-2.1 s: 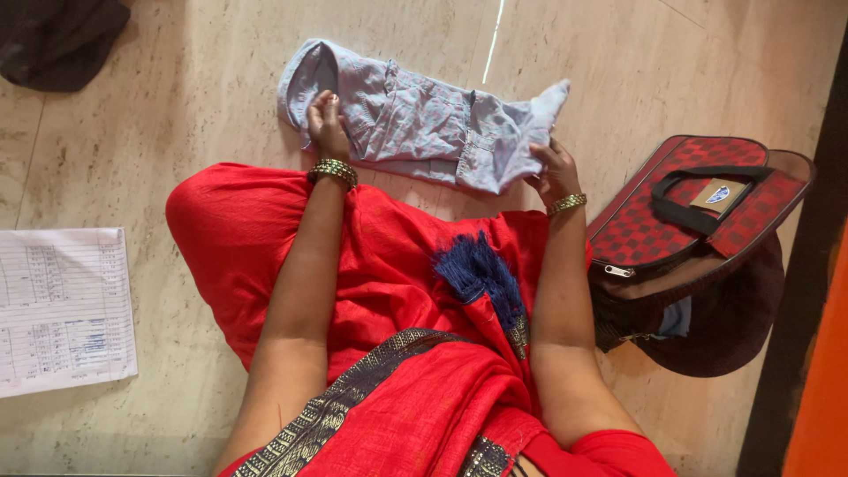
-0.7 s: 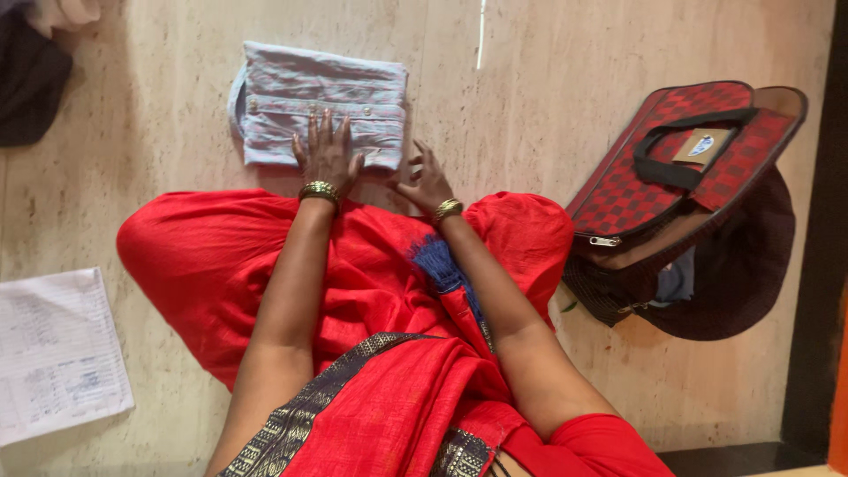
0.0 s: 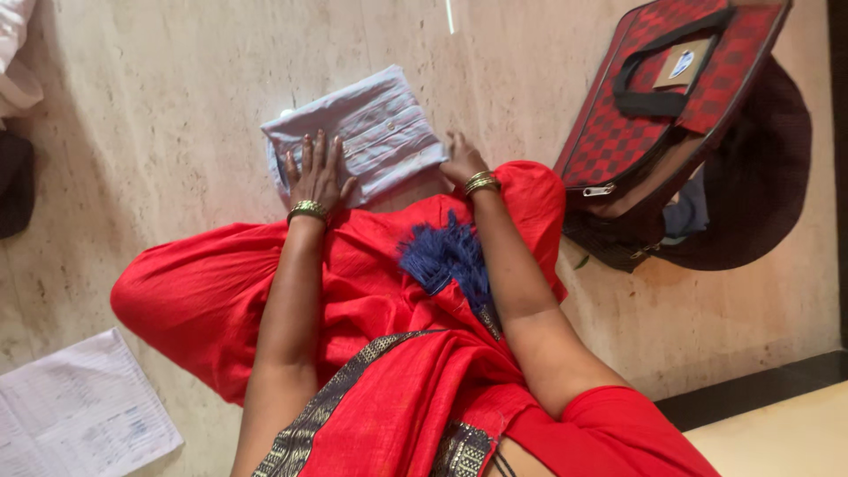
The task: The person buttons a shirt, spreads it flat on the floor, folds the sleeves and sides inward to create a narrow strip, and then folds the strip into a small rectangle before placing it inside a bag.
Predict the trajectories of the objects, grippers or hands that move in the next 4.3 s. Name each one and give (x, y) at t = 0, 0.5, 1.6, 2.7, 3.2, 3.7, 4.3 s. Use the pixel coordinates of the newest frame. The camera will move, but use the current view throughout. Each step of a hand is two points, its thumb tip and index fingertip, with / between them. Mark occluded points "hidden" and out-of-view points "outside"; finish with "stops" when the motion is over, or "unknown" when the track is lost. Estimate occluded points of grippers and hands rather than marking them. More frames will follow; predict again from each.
light blue button-up shirt: (355, 136) (354, 142) (355, 137) (364, 134) (365, 138) (373, 77) (385, 97)
left hand: (354, 177)/(335, 136) (366, 166)/(342, 127) (345, 164)/(305, 132) (337, 170)/(332, 161) (337, 159)/(336, 164) (326, 152)/(335, 154) (343, 163)/(323, 159)
right hand: (449, 164)/(452, 131) (358, 136)/(368, 95) (403, 166)/(439, 134) (433, 137)/(451, 123) (420, 112)/(418, 116) (419, 53)/(417, 33) (391, 177)/(381, 153)

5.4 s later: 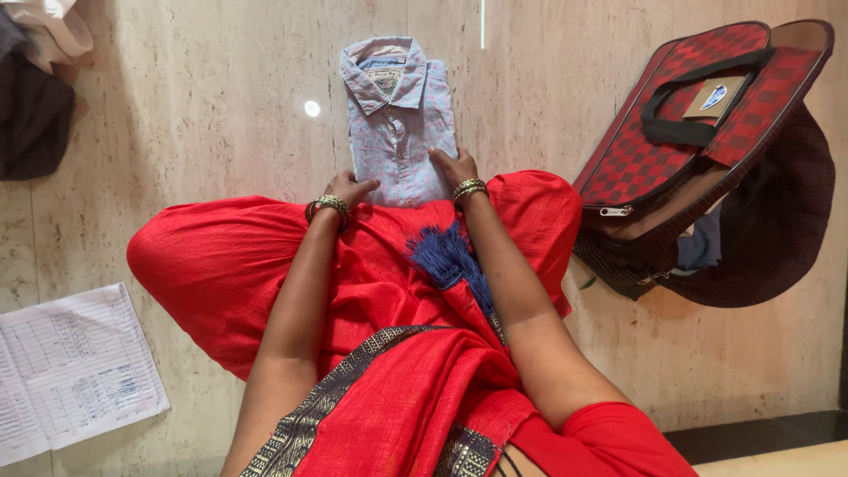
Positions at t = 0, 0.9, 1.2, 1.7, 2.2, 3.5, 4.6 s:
light blue button-up shirt: (400, 123) (395, 113) (401, 115) (453, 101) (759, 244) (701, 220) (682, 238)
left hand: (375, 183)/(358, 185) (408, 193)/(397, 157) (423, 203)/(417, 184) (437, 190)/(424, 158) (543, 255)/(567, 227) (613, 282)/(612, 277) (611, 283)/(617, 276)
right hand: (430, 150)/(447, 150) (414, 165)/(420, 140) (414, 158)/(416, 142) (448, 136)/(456, 120) (731, 268)/(753, 256) (641, 260)/(645, 239) (611, 203)/(619, 191)

